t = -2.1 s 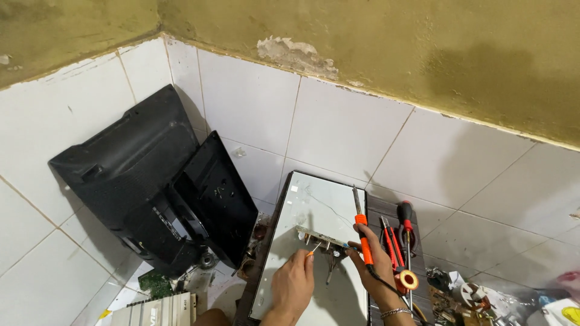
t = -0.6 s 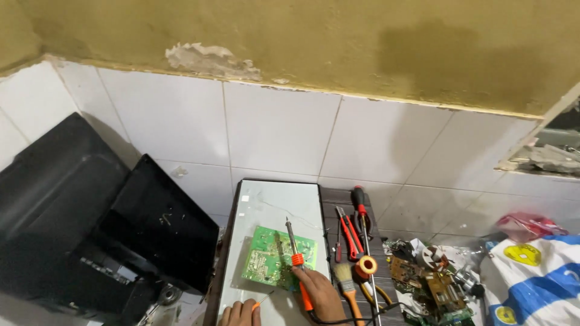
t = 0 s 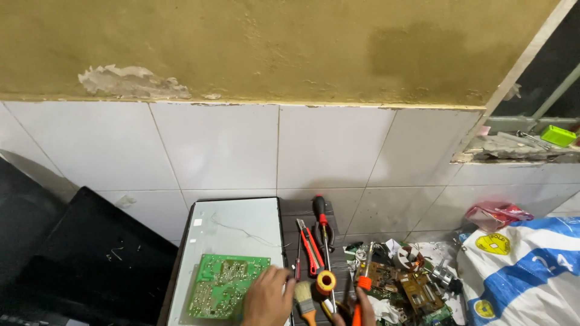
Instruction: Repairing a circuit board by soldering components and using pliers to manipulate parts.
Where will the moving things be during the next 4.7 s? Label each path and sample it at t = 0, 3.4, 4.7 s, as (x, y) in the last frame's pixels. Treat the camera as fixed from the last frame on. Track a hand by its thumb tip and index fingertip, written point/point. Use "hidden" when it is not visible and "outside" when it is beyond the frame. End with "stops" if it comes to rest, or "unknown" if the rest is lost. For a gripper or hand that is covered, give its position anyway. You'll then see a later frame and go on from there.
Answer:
orange soldering iron: (364, 283) (245, 287) (248, 246)
green circuit board: (228, 286) (234, 279) (233, 268)
dark-handled long-nose pliers: hidden outside (201, 306)
left hand: (291, 280)/(288, 279) outside (205, 317)/outside
right hand: (333, 310)/(356, 285) outside/(236, 301) (254, 267)/(246, 256)

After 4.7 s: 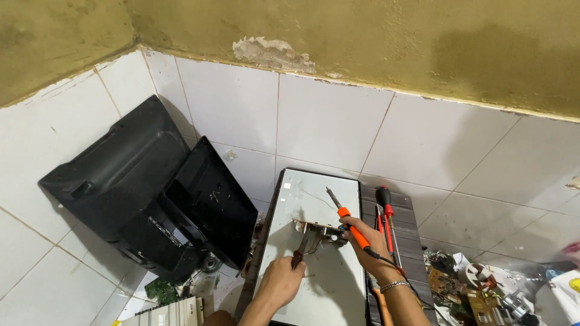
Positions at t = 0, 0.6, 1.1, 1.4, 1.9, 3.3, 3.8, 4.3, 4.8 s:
orange soldering iron: (344, 214) (344, 215) (343, 216) (341, 225) (338, 236) (346, 242) stops
green circuit board: (321, 231) (320, 232) (319, 230) (316, 232) (313, 239) (318, 246) stops
dark-handled long-nose pliers: (299, 253) (300, 256) (300, 254) (297, 265) (290, 278) (285, 281) stops
left hand: (303, 262)/(299, 275) (305, 265)/(299, 276) (305, 265)/(301, 274) (301, 274)/(293, 280) (293, 287)/(287, 288) (290, 286)/(279, 271) (290, 286)/(279, 270) (290, 287)/(279, 280) (290, 286)/(278, 280)
right hand: (347, 234)/(340, 222) (348, 236)/(341, 224) (347, 236)/(340, 226) (344, 246)/(337, 236) (345, 249)/(344, 230) (360, 232)/(359, 245) (362, 237)/(357, 247) stops

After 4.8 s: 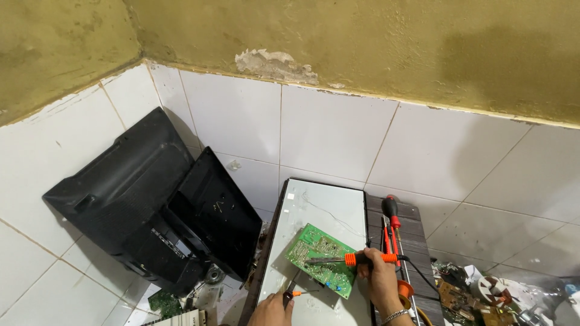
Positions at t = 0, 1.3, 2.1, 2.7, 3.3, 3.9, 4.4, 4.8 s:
orange soldering iron: (351, 260) (357, 263) (359, 269) (359, 273) (349, 269) stops
right hand: (365, 250)/(361, 258) (372, 254)/(365, 263) (375, 262)/(370, 272) (372, 269)/(363, 271) (365, 264)/(355, 266) (367, 264)/(356, 266) (365, 265)/(355, 268) (362, 268)/(353, 269)

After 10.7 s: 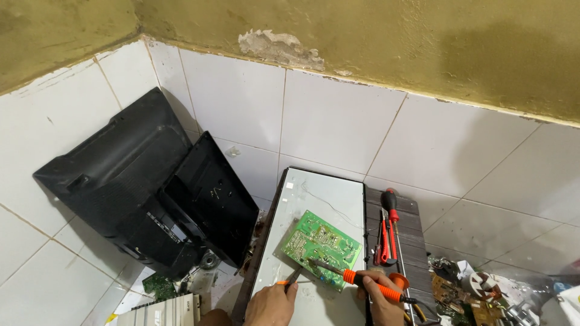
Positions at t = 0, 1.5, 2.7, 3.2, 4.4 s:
orange soldering iron: (350, 276) (332, 298) (328, 303) (325, 304) (333, 305)
left hand: (295, 283)/(284, 299) (296, 294)/(283, 300) (298, 301)/(282, 302) (296, 301)/(279, 295) (281, 299)/(271, 292)
right hand: (365, 278)/(358, 274) (336, 314)/(338, 297) (328, 318)/(332, 302) (322, 321)/(331, 306) outside/(335, 302)

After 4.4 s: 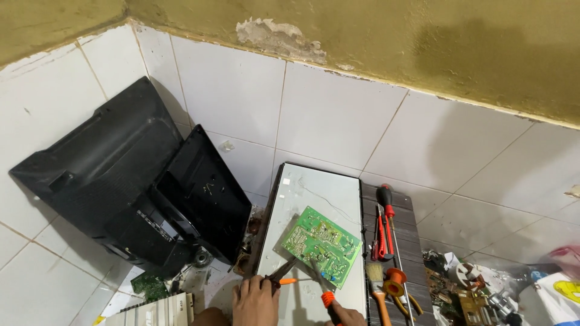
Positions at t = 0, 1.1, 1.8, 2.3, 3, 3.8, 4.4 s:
orange soldering iron: (328, 298) (345, 234) (345, 231) (344, 234) (332, 252) (351, 272) (349, 272)
green circuit board: (322, 247) (320, 229) (321, 227) (320, 229) (318, 242) (314, 249) (314, 249)
dark-handled long-nose pliers: (278, 274) (303, 266) (308, 260) (306, 260) (298, 279) (295, 284) (294, 283)
left hand: (279, 294)/(268, 287) (301, 273)/(297, 289) (303, 261)/(307, 278) (301, 260)/(306, 276) (290, 278)/(299, 295) (287, 288)/(295, 304) (287, 287)/(294, 304)
right hand: (325, 322)/(330, 295) (342, 257)/(339, 237) (343, 252)/(340, 233) (340, 255)/(338, 236) (327, 290)/(324, 254) (367, 271)/(356, 267) (364, 276)/(354, 268)

